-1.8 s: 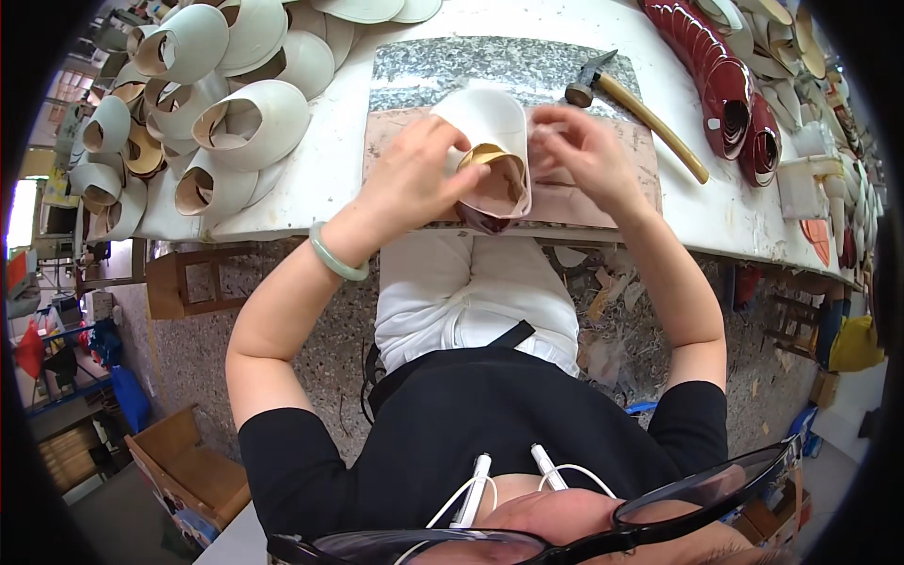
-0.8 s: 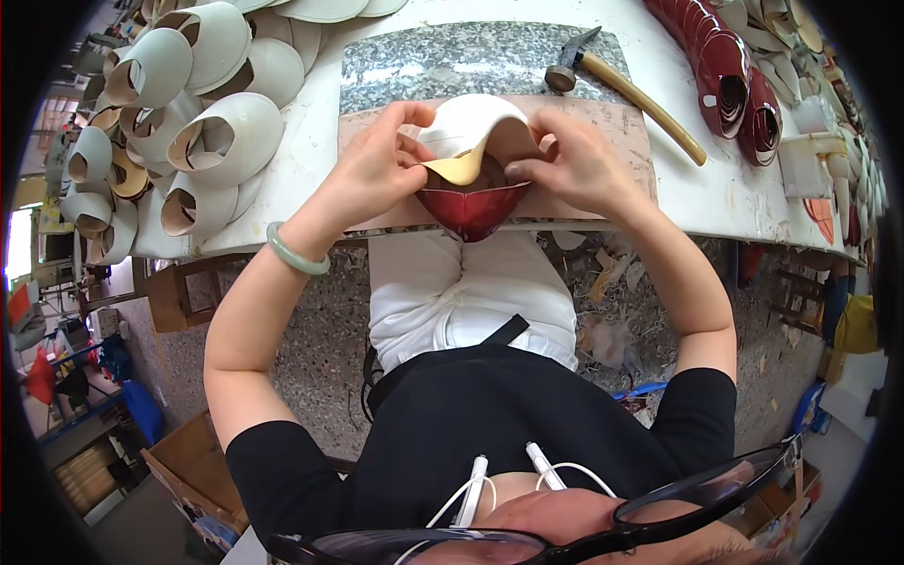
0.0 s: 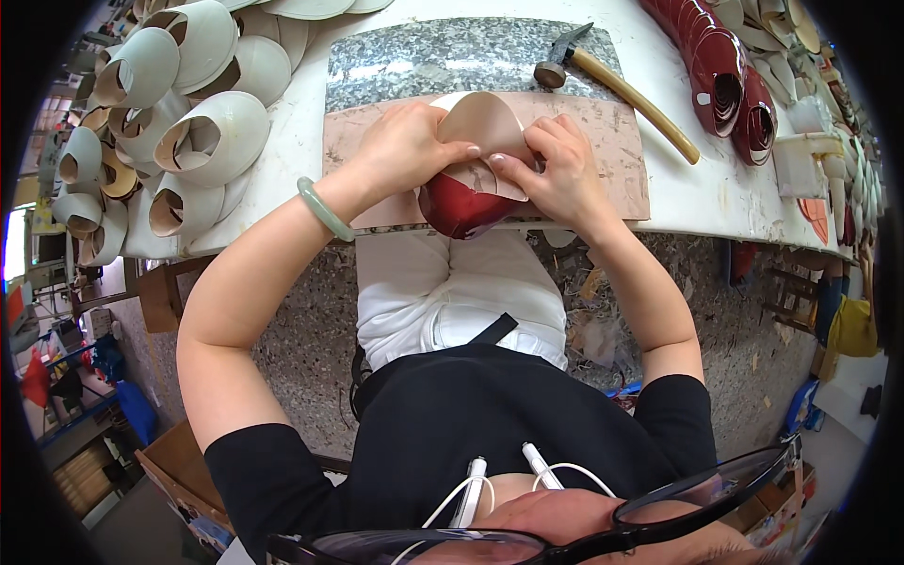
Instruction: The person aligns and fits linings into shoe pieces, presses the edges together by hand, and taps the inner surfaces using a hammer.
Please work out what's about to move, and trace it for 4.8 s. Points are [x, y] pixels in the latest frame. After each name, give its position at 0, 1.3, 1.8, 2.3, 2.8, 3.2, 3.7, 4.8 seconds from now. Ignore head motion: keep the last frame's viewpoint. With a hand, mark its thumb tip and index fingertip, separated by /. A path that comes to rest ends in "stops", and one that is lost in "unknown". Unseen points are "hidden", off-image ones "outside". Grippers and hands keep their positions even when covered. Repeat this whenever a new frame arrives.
red patent shoe upper with beige lining: [476, 167] [452, 181] [446, 170] [439, 169] [424, 170] [419, 180] [415, 193] [385, 156]
left hand: [471, 151]/[454, 145] [423, 161]/[438, 131] [425, 149]/[411, 145] [426, 144]/[392, 147] [397, 168]/[372, 156] [387, 159]/[366, 151] [374, 162]/[372, 138] [314, 147]/[319, 109]
right hand: [499, 167]/[528, 161] [473, 154]/[444, 91] [457, 144]/[470, 129] [455, 129]/[468, 105] [472, 187]/[447, 160] [441, 175]/[417, 156] [419, 192]/[402, 172] [398, 186]/[387, 176]

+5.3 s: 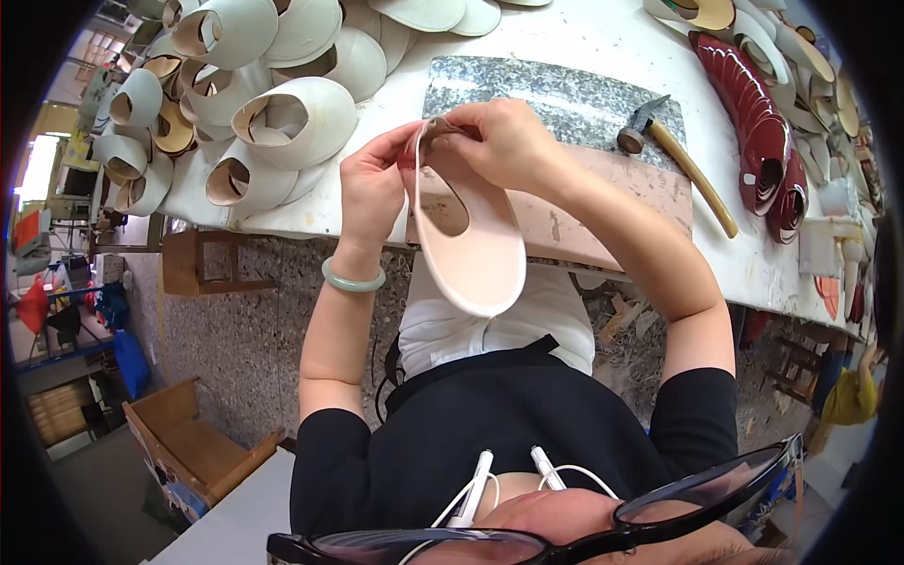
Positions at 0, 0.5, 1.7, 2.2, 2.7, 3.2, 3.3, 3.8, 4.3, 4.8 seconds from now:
red patent shoe upper with beige lining: [469, 233] [482, 230] [531, 134] [577, 145] [554, 180] [546, 132] [544, 171] [570, 160] [590, 157] [576, 139]
left hand: [421, 152]/[427, 126] [430, 141]/[428, 119] [497, 162]/[519, 145] [521, 151]/[518, 120] [482, 172]/[494, 139] [518, 150]/[507, 132] [522, 232]/[528, 206] [552, 213]/[555, 194] [571, 199]/[573, 174] [544, 191]/[548, 185]
right hand: [453, 133]/[445, 126] [465, 131]/[456, 122] [545, 152]/[526, 156] [512, 176]/[513, 163] [509, 265]/[499, 196] [544, 225]/[544, 209] [567, 233]/[563, 216] [604, 209]/[599, 190] [618, 191]/[593, 185] [656, 155]/[669, 126]

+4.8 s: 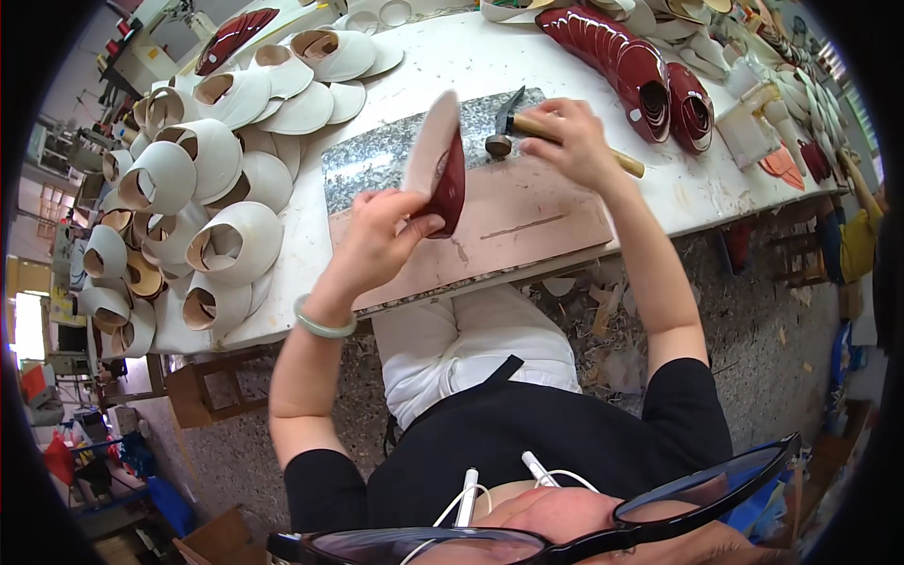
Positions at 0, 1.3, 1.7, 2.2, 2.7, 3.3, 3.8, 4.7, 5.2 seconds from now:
red patent shoe upper with beige lining: [438, 169] [454, 213] [428, 202] [345, 229] [328, 271] [336, 287] [337, 290] [777, 170] [688, 104]
wooden-handled hammer: [554, 136] [514, 200] [487, 202] [434, 215] [423, 227] [404, 240] [411, 242] [536, 159] [536, 159]
left hand: [430, 225]/[433, 218] [427, 184]/[433, 169] [388, 214]/[389, 196] [356, 265]/[332, 253] [362, 296]/[349, 284] [344, 312]/[327, 309] [331, 321]/[317, 311] [407, 208]/[399, 176] [297, 387]/[287, 352]
right hand: [526, 145]/[527, 113] [512, 212]/[479, 178] [481, 217]/[438, 195] [438, 228]/[392, 218] [425, 238]/[379, 232] [411, 250]/[360, 251] [417, 253]/[377, 225] [743, 189]/[759, 194] [671, 132]/[680, 117]

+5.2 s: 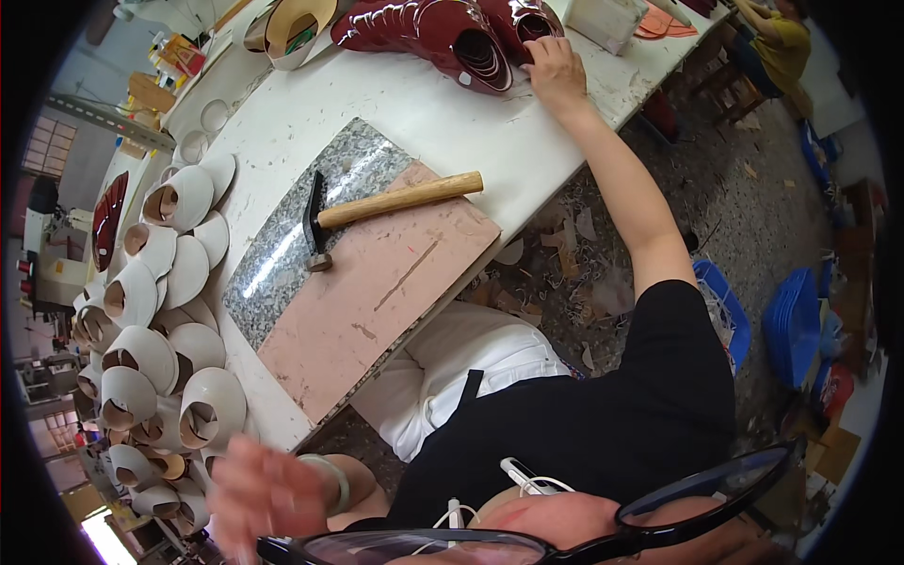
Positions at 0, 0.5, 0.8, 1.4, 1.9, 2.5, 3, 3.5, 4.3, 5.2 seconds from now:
wooden-handled hammer: [381, 203] [381, 203] [361, 197] [385, 156] stops
red patent shoe upper with white-backed lining: [212, 408] [212, 408] [212, 408] [212, 408] [306, 343] [375, 323] [308, 323] [317, 296] [275, 313] [271, 296]
left hand: [268, 544]/[245, 537] outside outside [213, 444]/[197, 439] [237, 397]/[217, 384] [346, 320]/[335, 312] [254, 295]/[274, 303] [329, 332]/[305, 297] [251, 335]/[271, 300] [336, 348]/[314, 346]
right hand: [525, 64]/[526, 44] [457, 109]/[457, 74] [401, 192]/[382, 178] [260, 411]/[218, 407] [263, 309]/[293, 327] [345, 327]/[333, 309] [327, 326]/[307, 330] [348, 223]/[310, 235] [288, 302]/[275, 253] [349, 311]/[343, 311]

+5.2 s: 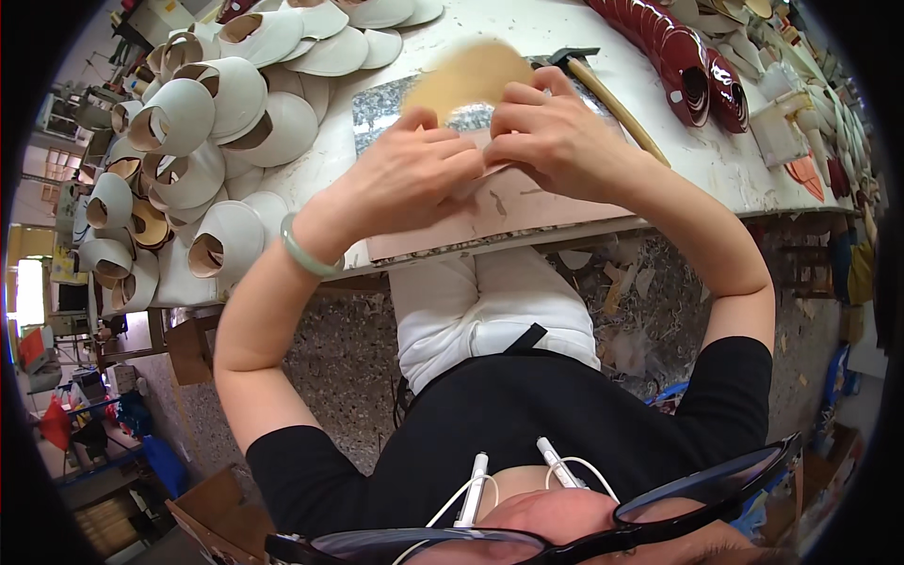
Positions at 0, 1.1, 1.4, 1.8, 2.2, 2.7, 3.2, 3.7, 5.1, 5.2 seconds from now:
red patent shoe upper with white-backed lining: [466, 102] [471, 141] [479, 139] [500, 164] [473, 116] [461, 121] [436, 125] [421, 133] [461, 139] [459, 143]
left hand: [471, 197]/[457, 178] [462, 194]/[447, 184] [461, 187]/[446, 177] [452, 162]/[482, 167] [465, 175]/[457, 173] [456, 166]/[447, 164] [435, 167]/[423, 166] [425, 175]/[425, 169] [456, 153]/[438, 136] [441, 161]/[430, 149]
right hand: [510, 174]/[509, 168] [487, 185]/[496, 159] [505, 204]/[490, 192] [552, 173]/[537, 151] [519, 198]/[520, 190] [509, 185]/[502, 178] [499, 200]/[475, 179] [485, 188]/[481, 185] [493, 149]/[491, 148] [485, 151]/[487, 153]

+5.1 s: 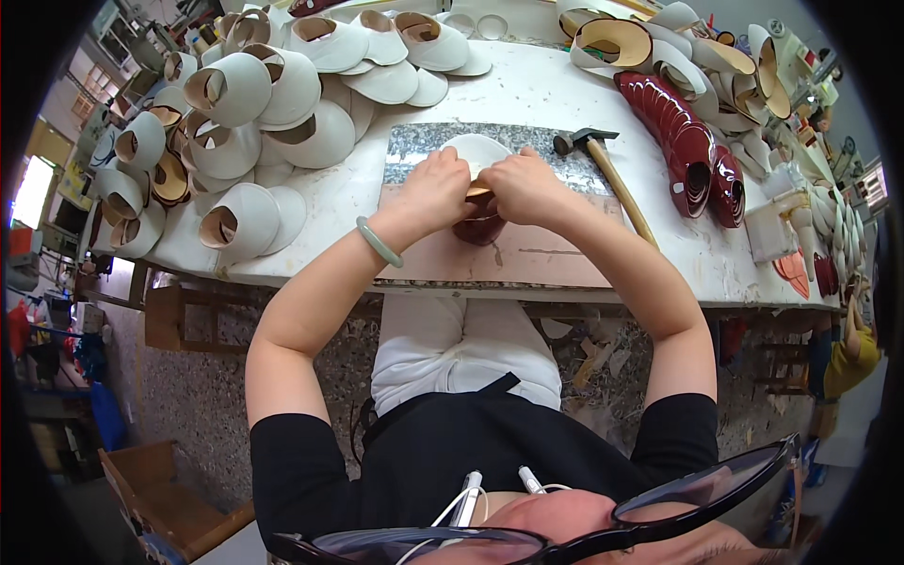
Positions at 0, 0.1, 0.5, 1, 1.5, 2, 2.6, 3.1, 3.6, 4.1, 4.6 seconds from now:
red patent shoe upper with white-backed lining: [479, 191] [476, 194] [489, 224] [493, 237] [501, 242] [496, 240] [492, 242] [463, 238] [450, 228] stops
left hand: [470, 202]/[459, 183] [455, 207]/[448, 193] [454, 227]/[440, 216] [478, 230]/[484, 204] [501, 230]/[489, 220] [500, 232]/[472, 218] [472, 242]/[455, 225] [442, 221]/[443, 213] [433, 216]/[429, 206] [433, 208]/[424, 202] [425, 211]/[419, 201]
right hand: [504, 206]/[502, 205] [496, 206]/[498, 208] [524, 219]/[517, 214] [514, 230]/[527, 209] [518, 252]/[543, 250] [534, 252]/[531, 221] [516, 237]/[503, 219] [485, 223]/[486, 208] [461, 208]/[476, 202] [461, 213]/[475, 206] [483, 246]/[464, 218]

